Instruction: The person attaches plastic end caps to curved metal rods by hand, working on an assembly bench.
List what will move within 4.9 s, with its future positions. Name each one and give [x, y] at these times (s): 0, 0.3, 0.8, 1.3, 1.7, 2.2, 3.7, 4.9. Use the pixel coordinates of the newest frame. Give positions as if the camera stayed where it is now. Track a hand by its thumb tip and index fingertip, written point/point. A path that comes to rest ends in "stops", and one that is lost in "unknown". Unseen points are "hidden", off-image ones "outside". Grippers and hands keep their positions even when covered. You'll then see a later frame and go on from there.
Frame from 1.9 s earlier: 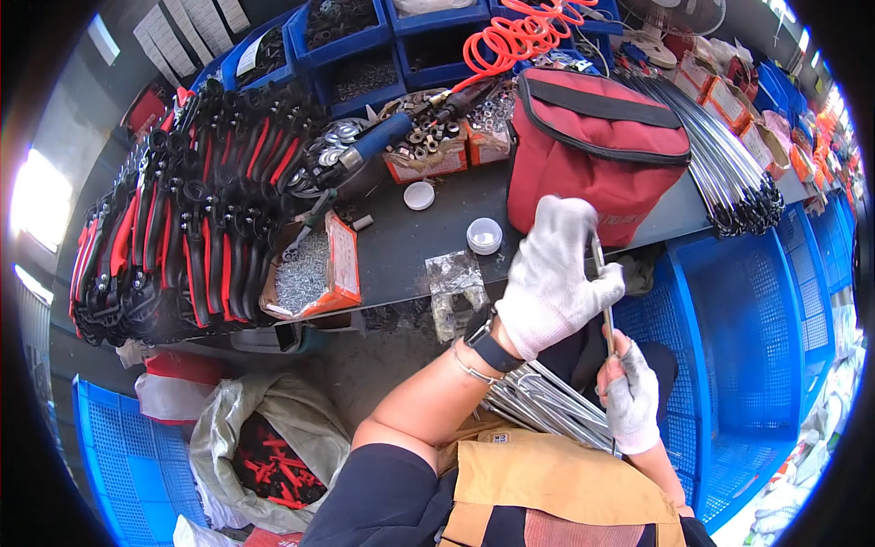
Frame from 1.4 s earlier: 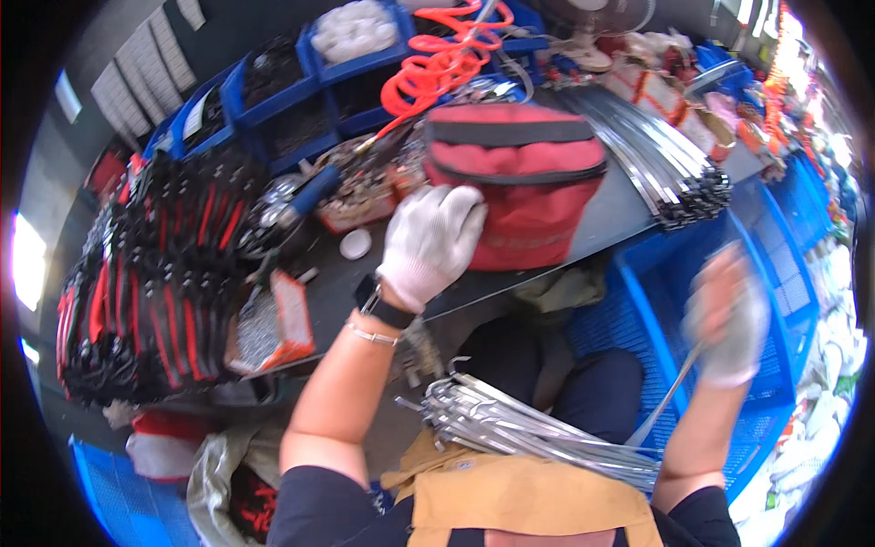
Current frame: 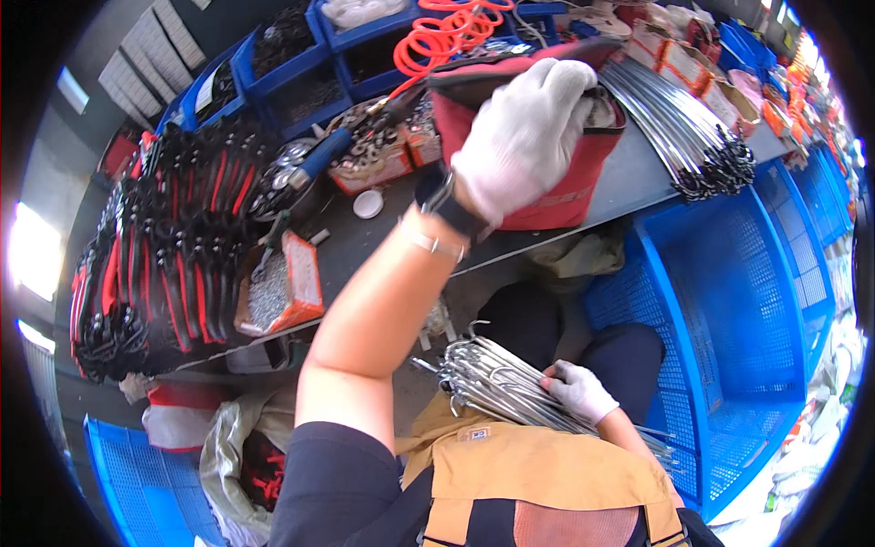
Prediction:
hooked metal rod: hidden [554, 375] [518, 290] [519, 297] [534, 306] [552, 316] hidden hidden
black plastic end cap: hidden [384, 222] [380, 248] [401, 254] [452, 238] hidden hidden hidden
left hand: [568, 103]/[578, 78] [383, 240]/[388, 221] [381, 267]/[388, 249] [409, 264]/[391, 243] [439, 251]/[462, 237] [532, 265]/[530, 249] [557, 107]/[567, 89] [410, 265]/[394, 248]
right hand: [543, 380]/[548, 378] [547, 377]/[549, 371] [533, 306]/[512, 276] [531, 319]/[511, 302] [550, 328]/[532, 309] [569, 343]/[557, 323] [540, 394]/[545, 393] [534, 330]/[513, 294]

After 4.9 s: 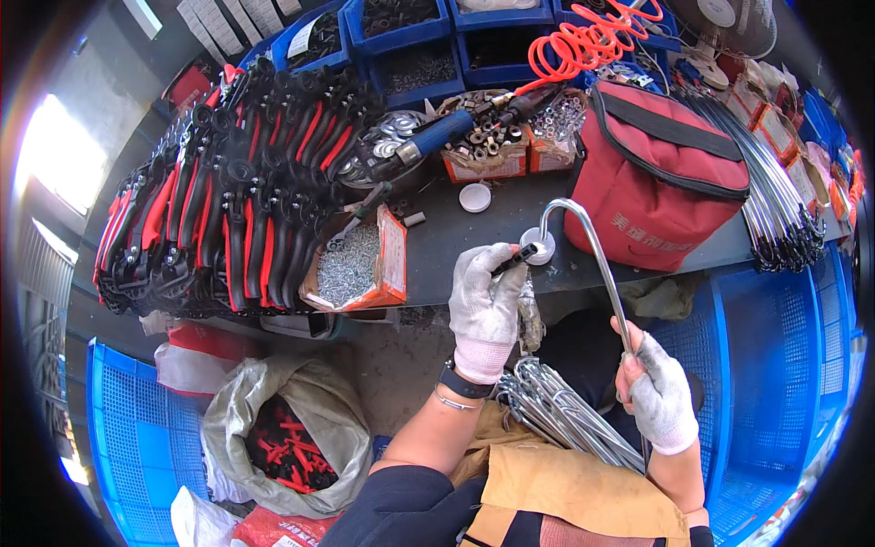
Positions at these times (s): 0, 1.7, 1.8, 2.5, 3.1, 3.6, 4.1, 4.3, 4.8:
hooked metal rod: [622, 323] [786, 172] [779, 170] hidden hidden hidden hidden hidden hidden
hooked metal rod: hidden hidden hidden [606, 431] [615, 427] [661, 414] [632, 348] [602, 320] [615, 326]
black plastic end cap: hidden hidden hidden hidden [454, 233] [488, 269] [479, 247] [473, 234] [511, 256]
left hand: [521, 271]/[511, 250] [663, 162]/[670, 136] [663, 159]/[668, 134] [657, 121]/[663, 108] [464, 244]/[448, 211] [486, 281]/[484, 255] [479, 263]/[482, 240] [466, 249]/[483, 229] [518, 267]/[502, 244]
right hand: [628, 363]/[615, 324] [802, 164]/[795, 158] [798, 165]/[789, 159] [576, 423]/[585, 414] [593, 420]/[604, 415] [641, 411]/[640, 407] [629, 377]/[622, 351] [612, 345]/[600, 303] [623, 369]/[608, 333]

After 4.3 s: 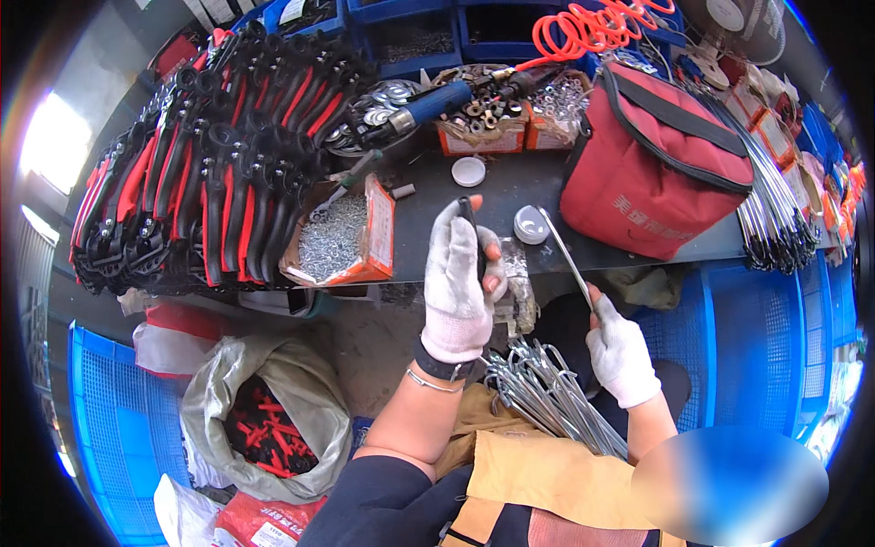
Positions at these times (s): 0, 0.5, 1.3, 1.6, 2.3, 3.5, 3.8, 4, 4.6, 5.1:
red fabric bag with lid: [655, 160] [655, 160] [655, 160] [655, 160] [639, 173] [619, 168] [612, 169] [607, 169] [599, 161] [661, 169]
hooked metal rod: [592, 304] [608, 311] [624, 335] [669, 326] [769, 177] [778, 183] [774, 192] [773, 188] hidden hidden
black plastic end cap: [465, 208] [503, 232] [600, 217] [630, 213] hidden hidden hidden hidden hidden hidden
left hand: [457, 223]/[474, 203] [511, 244]/[494, 219] [636, 272]/[637, 245] [589, 114]/[585, 109] [644, 141]/[659, 117] [629, 187]/[638, 133] [623, 186]/[626, 132] [615, 190]/[620, 135] [611, 147]/[619, 118] [694, 161]/[711, 152]
right hand: [601, 330]/[591, 287] [616, 355]/[601, 318] [623, 375]/[618, 344] [677, 345]/[660, 325] [780, 170]/[771, 163] [781, 189]/[779, 190] [774, 192]/[775, 195] [776, 192]/[774, 193] [747, 210]/[747, 208] [556, 413]/[568, 404]

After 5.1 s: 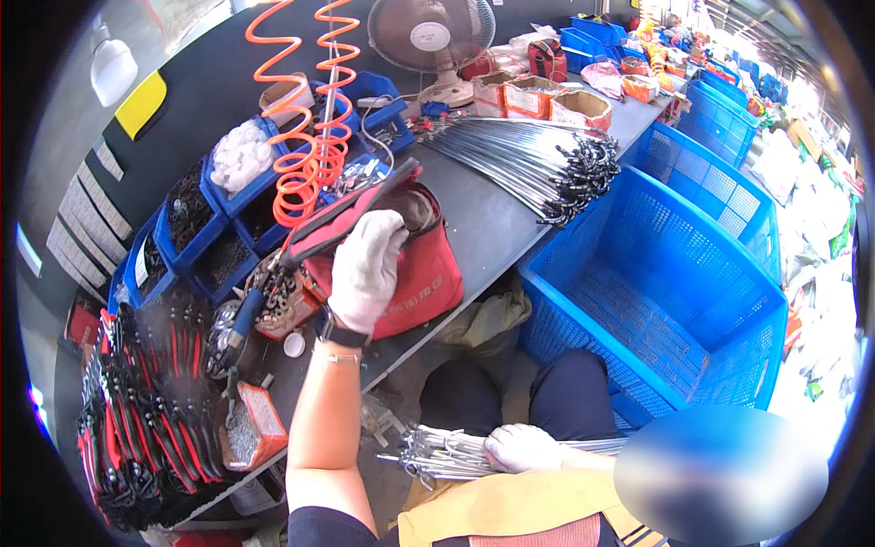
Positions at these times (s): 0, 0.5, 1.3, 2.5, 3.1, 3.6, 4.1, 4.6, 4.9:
red fabric bag with lid: [387, 260] [382, 258] [382, 258] [381, 262] [380, 266] [375, 273] [378, 273] [390, 260] [405, 248]
hooked metal rod: hidden [461, 397] [413, 390] [680, 150] [536, 134] [555, 126] [568, 136] hidden hidden
left hand: [398, 236]/[399, 220] [272, 386]/[274, 367] [330, 385]/[312, 376] [355, 311]/[353, 286] [375, 259]/[376, 233] [373, 278]/[368, 252] [370, 266]/[368, 242] [363, 217]/[369, 193] [374, 200]/[371, 186]
right hand: [486, 461]/[496, 448] [476, 414]/[459, 403] [424, 401]/[408, 397] [685, 91]/[666, 107] [550, 120]/[542, 118] [571, 132]/[573, 133] [579, 133]/[585, 131] [496, 459]/[501, 443] [502, 452]/[508, 440]

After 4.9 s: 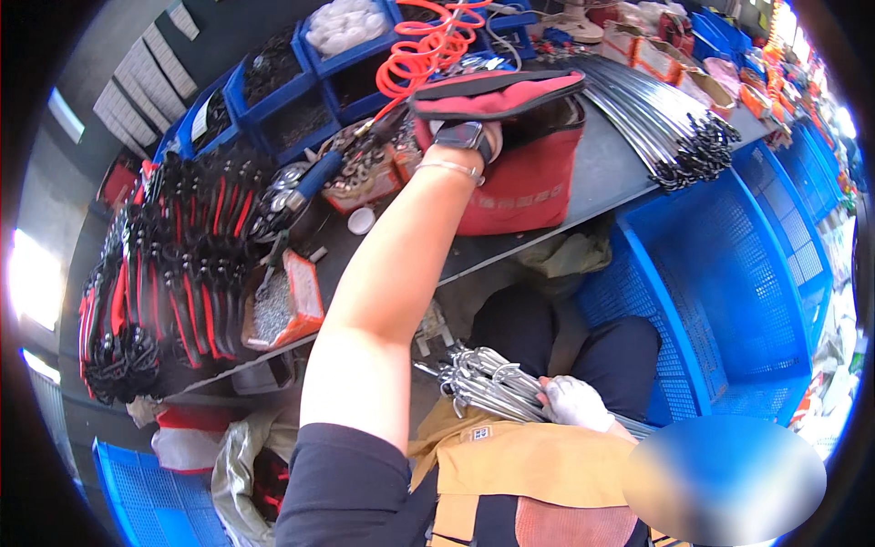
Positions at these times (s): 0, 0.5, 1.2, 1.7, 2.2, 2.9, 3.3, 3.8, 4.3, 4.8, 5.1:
hooked metal rod: hidden [538, 316] [498, 279] [513, 289] [535, 290] [550, 299] [552, 304] [548, 303] [533, 316] [693, 287] [729, 73]
black plastic end cap: hidden hidden [409, 223] [400, 253] [452, 245] [461, 249] [458, 252] [463, 251] hidden hidden hidden
left hand: [504, 92]/[501, 79] [506, 145]/[515, 126] [408, 230]/[409, 227] [409, 256]/[393, 242] [447, 258]/[460, 249] [456, 262]/[451, 245] [454, 260]/[450, 245] [453, 260]/[470, 248] [522, 256]/[497, 228] [504, 211]/[494, 178] [476, 148]/[491, 123]
right hand: [538, 398]/[548, 388] [538, 320]/[524, 316] [521, 312]/[496, 266] [525, 327]/[507, 282] [544, 329]/[536, 284] [559, 337]/[551, 291] [563, 339]/[553, 292] [561, 339]/[551, 294] [547, 348]/[542, 309] [707, 220]/[680, 220] [719, 56]/[708, 58]

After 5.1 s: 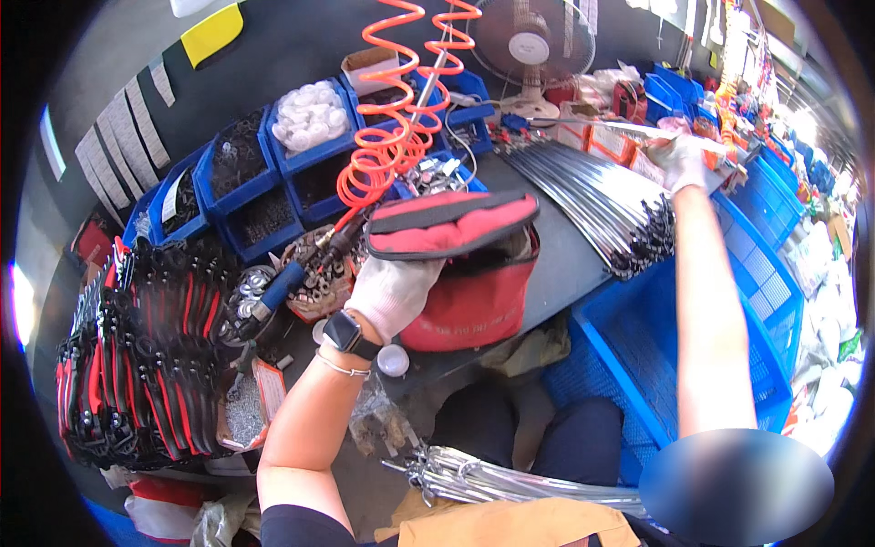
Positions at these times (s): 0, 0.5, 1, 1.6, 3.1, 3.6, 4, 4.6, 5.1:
red fabric bag with lid: [458, 271] [436, 277] [452, 257] [435, 280] stops
hooked metal rod: hidden hidden hidden [504, 428] [478, 417] [480, 424] [489, 430] [560, 366] [621, 142]
black plastic end cap: hidden hidden hidden [373, 267] [398, 373] hidden hidden [476, 264] hidden
left hand: [414, 272]/[426, 246] [437, 247]/[446, 221] [452, 215]/[443, 203] [374, 300]/[363, 270] [388, 381]/[409, 366] [467, 383]/[421, 350] [474, 387]/[456, 378] [396, 305]/[394, 301] [436, 254]/[433, 218]
right hand: [652, 119]/[641, 124] [554, 308]/[542, 312] [502, 476]/[507, 465] [508, 436]/[498, 423] [492, 434]/[474, 409] [495, 443]/[480, 422] [502, 445]/[485, 429] [556, 365]/[538, 362] [632, 135]/[621, 135]

